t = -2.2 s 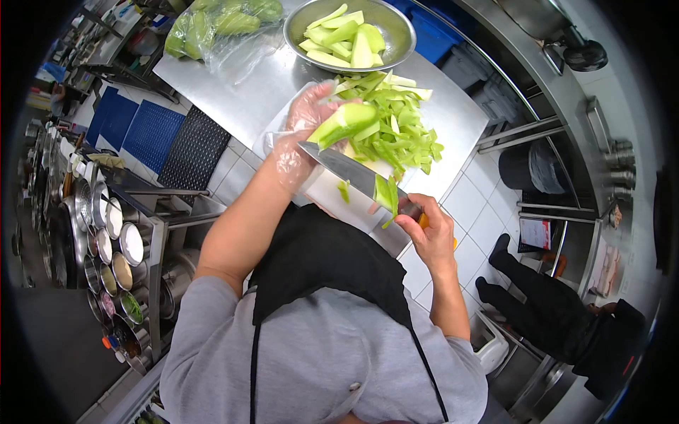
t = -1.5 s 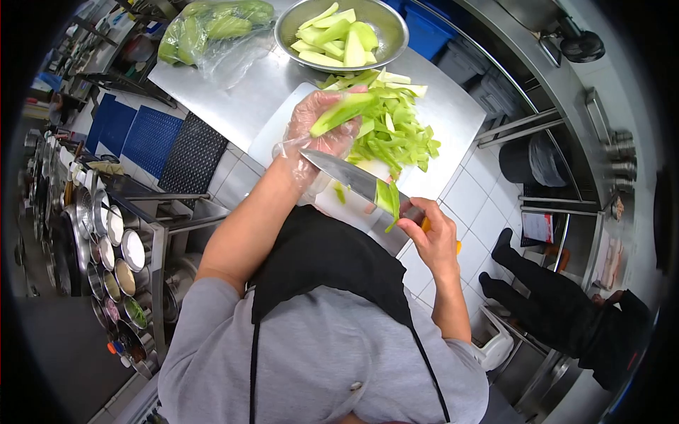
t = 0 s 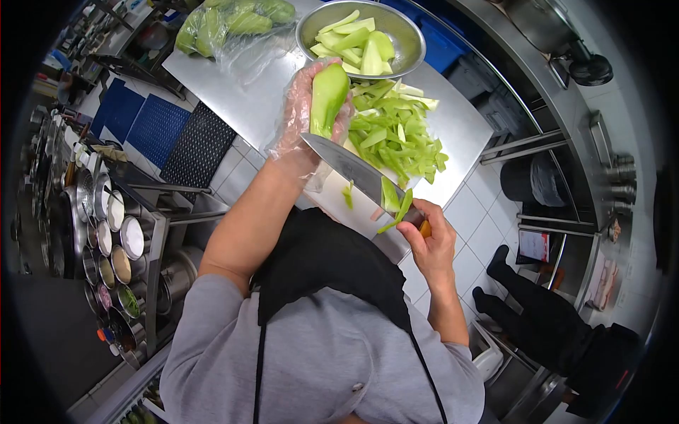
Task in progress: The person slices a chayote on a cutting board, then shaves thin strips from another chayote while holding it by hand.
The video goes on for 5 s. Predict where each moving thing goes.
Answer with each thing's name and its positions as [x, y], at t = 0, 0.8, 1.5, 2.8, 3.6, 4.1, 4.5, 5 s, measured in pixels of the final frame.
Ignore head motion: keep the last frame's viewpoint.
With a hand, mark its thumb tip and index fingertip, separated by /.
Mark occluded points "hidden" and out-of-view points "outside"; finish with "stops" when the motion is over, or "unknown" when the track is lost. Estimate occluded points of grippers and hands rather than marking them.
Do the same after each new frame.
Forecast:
kitchen knife with orange handle: [371, 182] [365, 174] [364, 170] [370, 168] [385, 138] [383, 156] [384, 155] [380, 171]
chayote wedge: [328, 99] [321, 106] [318, 112] [316, 111] [341, 141] [335, 134] [336, 137] [330, 145]
left hand: [319, 66]/[342, 66] [310, 69]/[329, 70] [300, 79]/[318, 78] [304, 81]/[323, 85] [332, 99]/[351, 98] [328, 93]/[348, 94] [332, 95]/[351, 94] [325, 111]/[341, 115]
right hand: [394, 227]/[414, 205] [385, 219]/[407, 197] [385, 212]/[410, 191] [391, 210]/[412, 193] [398, 189]/[421, 176] [399, 202]/[420, 189] [402, 200]/[419, 189] [396, 214]/[415, 201]

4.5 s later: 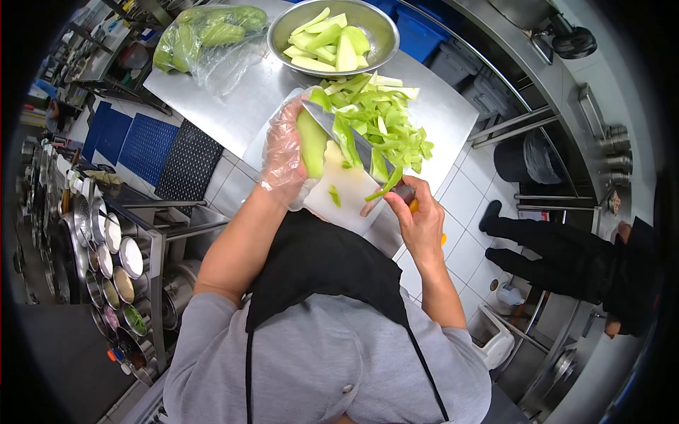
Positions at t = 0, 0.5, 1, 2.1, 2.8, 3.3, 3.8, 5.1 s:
kitchen knife with orange handle: [364, 151] [361, 166] [368, 157] [360, 144] [363, 165] [366, 153] [362, 165] [372, 152]
chayote wedge: [312, 138] [309, 147] [315, 152] [326, 165] [319, 160] [328, 159] [319, 168] hidden
left hand: [302, 97]/[322, 93] [299, 113]/[317, 115] [303, 114]/[321, 115] [324, 129]/[339, 135] [310, 119]/[326, 120] [329, 131]/[337, 136] [314, 124]/[330, 129] [313, 43]/[313, 32]
right hand: [386, 194]/[404, 181] [382, 209]/[401, 193] [386, 202]/[406, 186] [382, 182]/[392, 178] [383, 204]/[403, 187] [387, 195]/[401, 185] [384, 207]/[403, 192] [391, 195]/[412, 183]

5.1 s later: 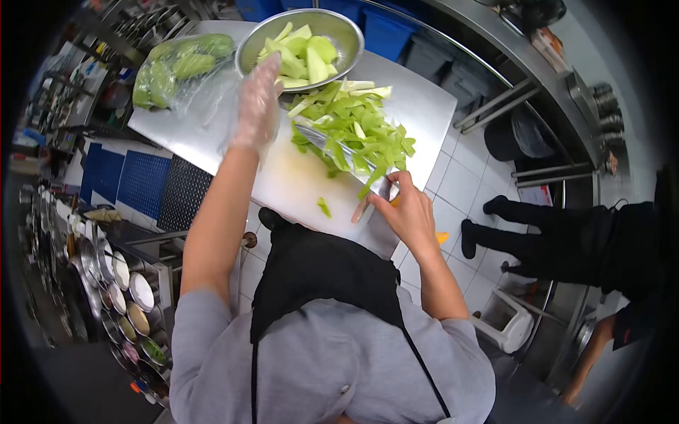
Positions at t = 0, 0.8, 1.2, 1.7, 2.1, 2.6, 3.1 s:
kitchen knife with orange handle: [350, 159] [392, 183] [331, 210] [332, 162] [344, 142] [340, 150] [350, 170]
left hand: [274, 64]/[274, 52] [329, 142]/[332, 113] [249, 135]/[241, 118] [263, 140]/[256, 123] [275, 143]/[266, 119] stops
right hand: [375, 198]/[395, 183] [419, 216]/[435, 209] [368, 227]/[374, 222] [366, 179]/[374, 177] [379, 165]/[378, 159] [374, 173]/[377, 167] [385, 188]/[391, 186]

